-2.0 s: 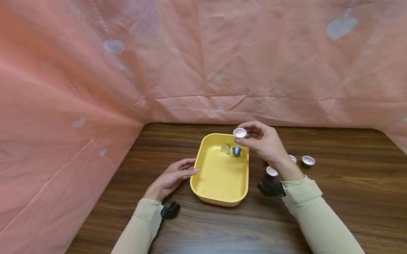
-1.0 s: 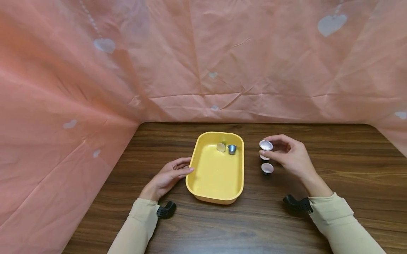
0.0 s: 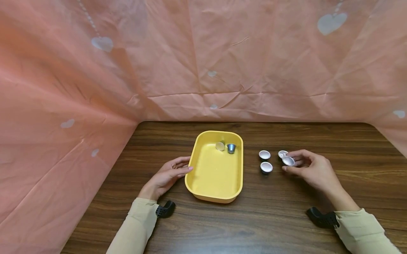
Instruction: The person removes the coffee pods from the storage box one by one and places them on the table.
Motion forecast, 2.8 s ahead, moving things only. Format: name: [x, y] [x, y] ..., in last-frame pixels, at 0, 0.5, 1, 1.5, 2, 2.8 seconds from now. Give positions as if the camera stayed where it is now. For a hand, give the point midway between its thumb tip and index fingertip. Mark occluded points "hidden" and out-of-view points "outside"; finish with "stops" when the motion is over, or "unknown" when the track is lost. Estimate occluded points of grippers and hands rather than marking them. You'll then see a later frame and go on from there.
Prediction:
right hand: [288, 162] [287, 168] [287, 170] [290, 166] [301, 153] [276, 145]

